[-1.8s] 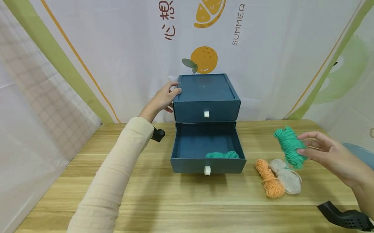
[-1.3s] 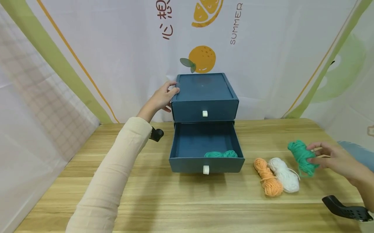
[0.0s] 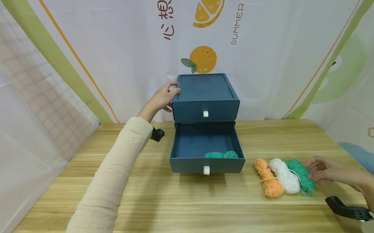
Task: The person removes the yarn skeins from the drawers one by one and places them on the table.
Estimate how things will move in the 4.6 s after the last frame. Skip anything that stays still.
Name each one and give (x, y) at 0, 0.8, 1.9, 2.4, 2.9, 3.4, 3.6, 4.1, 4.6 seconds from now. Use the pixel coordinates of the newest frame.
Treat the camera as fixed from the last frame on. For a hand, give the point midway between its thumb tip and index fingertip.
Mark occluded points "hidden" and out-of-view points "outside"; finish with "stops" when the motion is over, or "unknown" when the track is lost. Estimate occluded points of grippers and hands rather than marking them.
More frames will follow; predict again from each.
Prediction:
teal yarn skein: (221, 156) (221, 156) (221, 156) (221, 156) (214, 155) (218, 153) (219, 152) (222, 143) (246, 137)
right hand: (305, 171) (255, 145) (204, 153) (206, 156) (208, 156) (209, 152) (209, 148) (215, 131) (245, 122)

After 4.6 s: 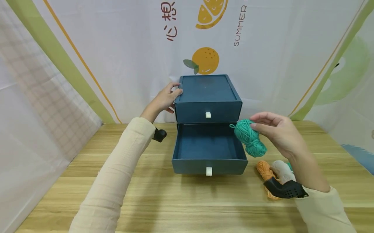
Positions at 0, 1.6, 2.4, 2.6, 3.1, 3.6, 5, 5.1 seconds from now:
teal yarn skein: (250, 138) (320, 172) stops
right hand: (248, 124) (314, 161) unknown

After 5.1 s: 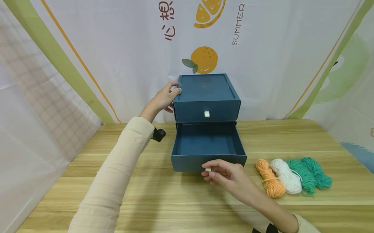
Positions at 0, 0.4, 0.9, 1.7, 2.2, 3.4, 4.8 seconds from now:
blue drawer with white knob: (208, 149) (208, 146) (207, 143) (206, 136) (206, 133) stops
right hand: (203, 171) (203, 165) (200, 158) (200, 144) (200, 137) (199, 141) (200, 149)

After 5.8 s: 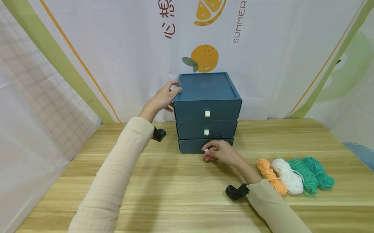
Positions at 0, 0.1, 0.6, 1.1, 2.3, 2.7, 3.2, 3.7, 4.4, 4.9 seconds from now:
blue drawer with white knob: (206, 146) (206, 147) (206, 151) (207, 157) (207, 166) stops
right hand: (202, 152) (202, 153) (203, 161) (203, 173) (203, 192) (204, 194) (204, 191) (206, 166) (200, 159) (201, 161)

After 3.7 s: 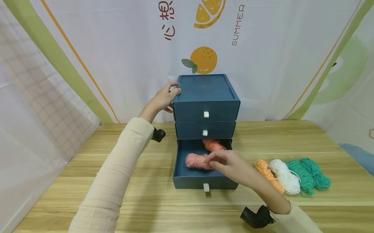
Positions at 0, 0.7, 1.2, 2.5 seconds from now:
light pink yarn skein: (200, 162) (200, 162) (201, 162) (207, 156)
right hand: (205, 166) (199, 159) (200, 161) (209, 156)

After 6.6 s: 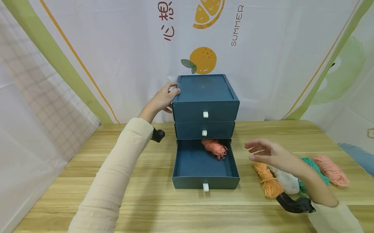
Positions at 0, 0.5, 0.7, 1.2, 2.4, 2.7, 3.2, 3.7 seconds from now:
coral yarn skein: (214, 148) (214, 148) (214, 148) (213, 148) (201, 158) (200, 160) (199, 159) (210, 153)
right hand: (245, 150) (217, 151) (212, 151) (207, 151) (201, 161) (202, 162) (203, 160) (214, 153)

